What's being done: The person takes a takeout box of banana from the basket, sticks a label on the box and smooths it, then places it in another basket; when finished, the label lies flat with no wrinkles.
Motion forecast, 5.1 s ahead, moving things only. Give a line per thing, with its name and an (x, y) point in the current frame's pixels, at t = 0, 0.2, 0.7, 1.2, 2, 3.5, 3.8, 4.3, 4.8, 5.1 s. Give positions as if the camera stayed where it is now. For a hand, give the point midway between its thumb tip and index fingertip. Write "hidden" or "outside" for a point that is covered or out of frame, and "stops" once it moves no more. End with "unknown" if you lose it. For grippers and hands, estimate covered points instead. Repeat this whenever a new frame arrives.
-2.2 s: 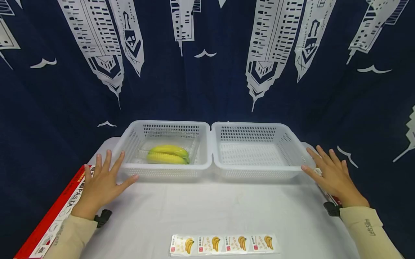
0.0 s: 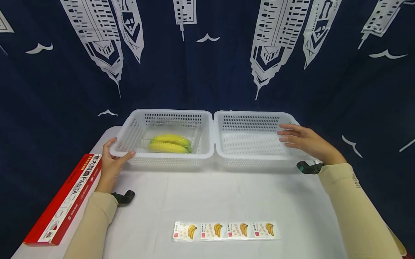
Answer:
right hand: (285, 132) (280, 131) (263, 130) (252, 130) (230, 130) (196, 125) (193, 126) stops

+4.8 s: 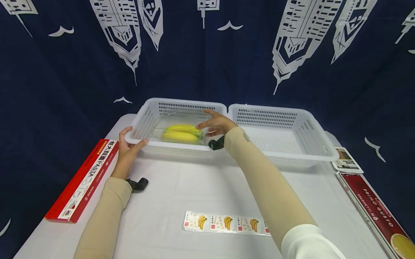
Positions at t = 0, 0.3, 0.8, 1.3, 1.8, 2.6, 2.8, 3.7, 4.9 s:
clear plastic takeout box of banana: (183, 126) (183, 125) (187, 118) (193, 116) (204, 121) (218, 147) (221, 152) (238, 181) (235, 182)
right hand: (205, 119) (206, 118) (213, 111) (223, 110) (237, 115) (255, 140) (259, 145) (273, 174) (266, 171)

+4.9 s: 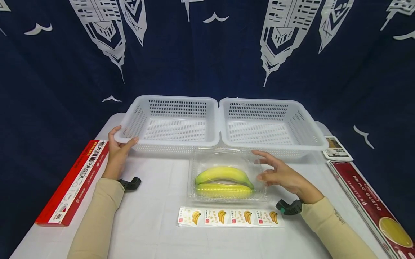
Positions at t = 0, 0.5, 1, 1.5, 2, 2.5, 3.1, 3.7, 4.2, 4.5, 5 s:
left hand: (133, 132) (129, 129) (138, 131) (160, 148) (176, 171) (184, 193) (184, 209) (183, 221) (180, 225) (181, 227) (186, 228)
right hand: (257, 165) (266, 161) (266, 164) (258, 171) (245, 183) (236, 197) (222, 219) (211, 228) (204, 228) (202, 228) (199, 232)

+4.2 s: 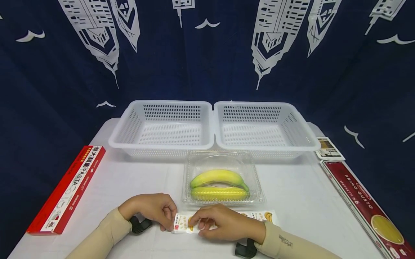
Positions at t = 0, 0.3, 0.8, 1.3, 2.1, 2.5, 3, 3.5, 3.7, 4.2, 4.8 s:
banana label sticker: (185, 223) (186, 225) (188, 226) (191, 229) (187, 226) (190, 225) (189, 232) (190, 230) (192, 231) (196, 226) (204, 216)
left hand: (175, 229) (176, 231) (181, 231) (186, 232) (179, 232) (175, 232) (176, 224) (181, 195) (182, 177) (191, 162) (197, 163)
right hand: (199, 231) (197, 231) (195, 235) (192, 237) (198, 230) (203, 228) (206, 230) (210, 222) (206, 222) (204, 219) (210, 211)

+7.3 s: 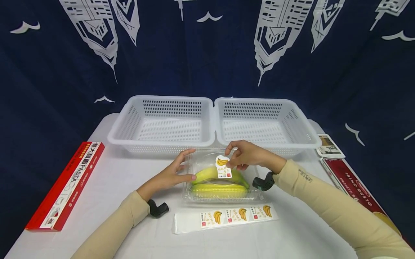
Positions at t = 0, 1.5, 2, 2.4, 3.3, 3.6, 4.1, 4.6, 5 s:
right hand: (231, 162) (227, 166) (227, 164) (232, 153) (303, 122) (329, 125) (330, 135) (320, 138) (320, 138)

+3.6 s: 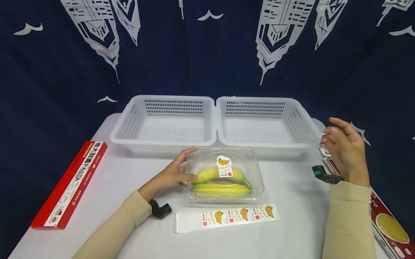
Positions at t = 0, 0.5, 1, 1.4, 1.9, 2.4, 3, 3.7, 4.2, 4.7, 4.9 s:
clear plastic takeout box of banana: (224, 176) (224, 176) (223, 177) (223, 178) (225, 181) (227, 179) (241, 161) (251, 122) (256, 110) stops
banana label sticker: (224, 167) (224, 167) (224, 168) (223, 168) (227, 171) (228, 168) (242, 150) (249, 113) (255, 102) stops
left hand: (201, 163) (201, 165) (200, 166) (199, 166) (200, 168) (198, 166) (207, 145) (217, 112) (227, 101) (232, 101) (235, 102)
right hand: (333, 124) (334, 134) (324, 137) stops

